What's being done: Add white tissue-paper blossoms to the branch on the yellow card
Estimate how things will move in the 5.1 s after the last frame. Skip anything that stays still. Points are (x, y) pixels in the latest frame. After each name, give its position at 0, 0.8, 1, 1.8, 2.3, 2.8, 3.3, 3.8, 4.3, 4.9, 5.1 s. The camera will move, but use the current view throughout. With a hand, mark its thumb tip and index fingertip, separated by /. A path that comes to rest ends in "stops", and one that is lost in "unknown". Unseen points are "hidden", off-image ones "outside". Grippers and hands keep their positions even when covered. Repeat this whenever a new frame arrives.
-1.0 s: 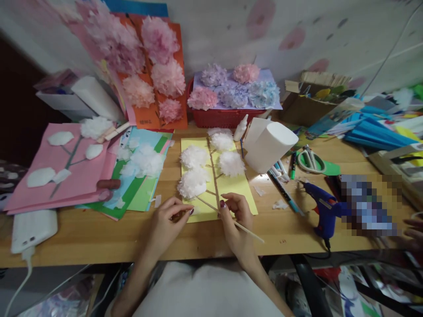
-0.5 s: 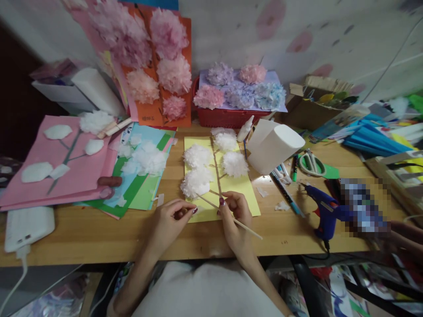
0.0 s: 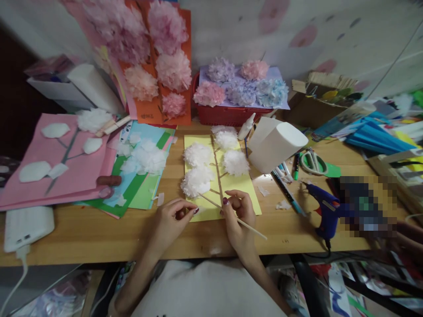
thin wooden stick: (233, 216) (241, 220) (236, 220) (245, 218) (236, 217) (231, 219) (239, 219) (240, 220) (245, 223) (237, 224) (234, 222)
small white tissue piece: (199, 214) (198, 213) (196, 217) (198, 213) (199, 214) (197, 214) (199, 214) (199, 215) (199, 213) (201, 192) (203, 188)
left hand: (193, 209)/(196, 211) (192, 209)/(194, 211) (193, 209)/(193, 210) (194, 208)/(195, 211) (193, 209)/(196, 212) (193, 210)/(194, 212) (194, 211)/(193, 212) (195, 212)/(194, 212) (195, 210)/(194, 210) (197, 196)/(197, 197) (198, 192)/(197, 194)
right hand: (227, 199)/(226, 195) (233, 202)/(234, 197) (233, 204)/(234, 197) (241, 202)/(244, 197) (231, 202)/(233, 194) (226, 204)/(229, 197) (237, 206)/(239, 198) (238, 206)/(240, 200) (246, 208)/(248, 205) (236, 208)/(236, 203) (232, 206)/(232, 199)

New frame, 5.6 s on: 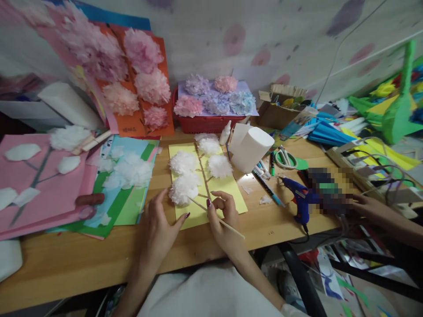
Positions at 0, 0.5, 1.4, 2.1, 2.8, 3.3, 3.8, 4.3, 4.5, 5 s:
thin wooden stick: (216, 217) (209, 213) (222, 222) (235, 230) (235, 222) (238, 222) (241, 224) (227, 219) stops
small white tissue piece: hidden hidden hidden hidden hidden hidden (116, 160) (173, 203) (174, 211) (179, 219)
left hand: (183, 209)/(169, 190) (181, 210)/(166, 188) (180, 210)/(167, 190) (178, 212)/(170, 191) (110, 160)/(112, 154) (115, 165)/(117, 168) (116, 163)/(117, 159) (167, 202)/(159, 195) (167, 209)/(161, 204) (172, 217)/(170, 213)
right hand: (211, 204)/(212, 196) (200, 201)/(197, 189) (219, 208)/(219, 199) (233, 214)/(234, 212) (234, 210)/(236, 210) (235, 209)/(236, 209) (235, 209)/(235, 210) (221, 204)/(221, 199) (218, 203)/(219, 199) (219, 200)/(219, 198)

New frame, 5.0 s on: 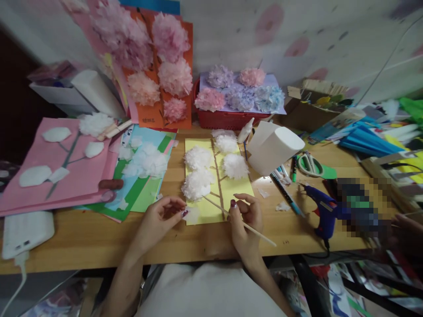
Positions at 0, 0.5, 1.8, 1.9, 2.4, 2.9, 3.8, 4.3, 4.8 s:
thin wooden stick: (239, 221) (235, 215) (224, 219) (221, 217) (216, 210) (235, 220) (225, 205) (247, 209) (262, 215)
left hand: (185, 211)/(183, 207) (187, 213)/(187, 209) (193, 207)/(183, 179) (193, 207)/(182, 178) (193, 204)/(179, 176) (193, 205)/(180, 177) (189, 207)/(183, 180) (167, 194)/(170, 184) (135, 173)/(139, 168)
right hand: (235, 202)/(235, 200) (230, 198)/(231, 195) (218, 203)/(218, 192) (215, 201)/(213, 189) (211, 194)/(205, 180) (233, 204)/(231, 200) (222, 191)/(221, 189) (238, 192)/(236, 191) unknown

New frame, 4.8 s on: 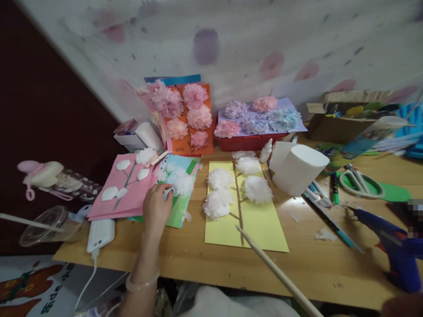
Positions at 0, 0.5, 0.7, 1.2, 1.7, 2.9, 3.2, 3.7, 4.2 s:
thin wooden stick: (281, 233) (301, 239) (307, 226) (292, 233) (319, 242) (284, 251) (278, 261) (269, 254) (255, 239)
small white tissue piece: (169, 191) (183, 186) (229, 195) (227, 210) (165, 175) hidden hidden hidden hidden
small white tissue piece: hidden hidden hidden hidden hidden (178, 177) (204, 215) (213, 231) (218, 221)
left hand: (169, 191)/(172, 188) (184, 184)/(186, 182) (220, 193)/(225, 188) (223, 203)/(233, 207) (161, 174)/(168, 184) (180, 175)/(175, 173) (202, 212)/(197, 203) (212, 228)/(207, 220) (214, 222)/(212, 216)

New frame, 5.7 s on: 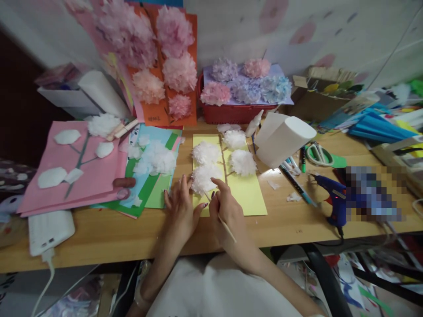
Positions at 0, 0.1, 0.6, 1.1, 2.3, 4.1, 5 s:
thin wooden stick: (221, 219) (222, 215) (238, 217) (241, 228) (242, 236) (256, 224) (259, 201)
left hand: (199, 199)/(185, 175) (199, 199)/(185, 175) (200, 199)/(187, 177) (192, 206)/(198, 198) (200, 221)/(193, 220) unknown
right hand: (213, 200)/(209, 181) (215, 197)/(212, 181) (232, 199)/(234, 186) (233, 212)/(231, 199) (223, 212)/(207, 205) (241, 215)/(235, 224) (244, 207)/(238, 207)

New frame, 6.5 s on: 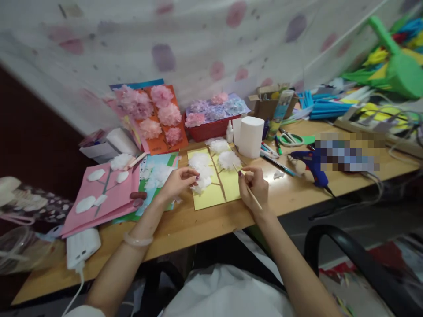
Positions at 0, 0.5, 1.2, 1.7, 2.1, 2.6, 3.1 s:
thin wooden stick: (248, 188) (238, 189) (243, 210) (235, 205) (251, 204) (243, 204) (240, 205)
small white tissue piece: (199, 182) (194, 187) (208, 191) (205, 196) (211, 191) stops
left hand: (201, 179)/(198, 177) (194, 186)/(190, 185) (205, 192)/(205, 193) (198, 199)/(201, 201) (206, 193)/(205, 197) (203, 190)/(205, 191) (204, 188)/(203, 184)
right hand: (240, 174)/(242, 172) (230, 179)/(224, 180) (240, 207)/(239, 197) (231, 198)/(227, 191) (246, 203)/(244, 193) (239, 201)/(235, 192) (237, 202)/(231, 194)

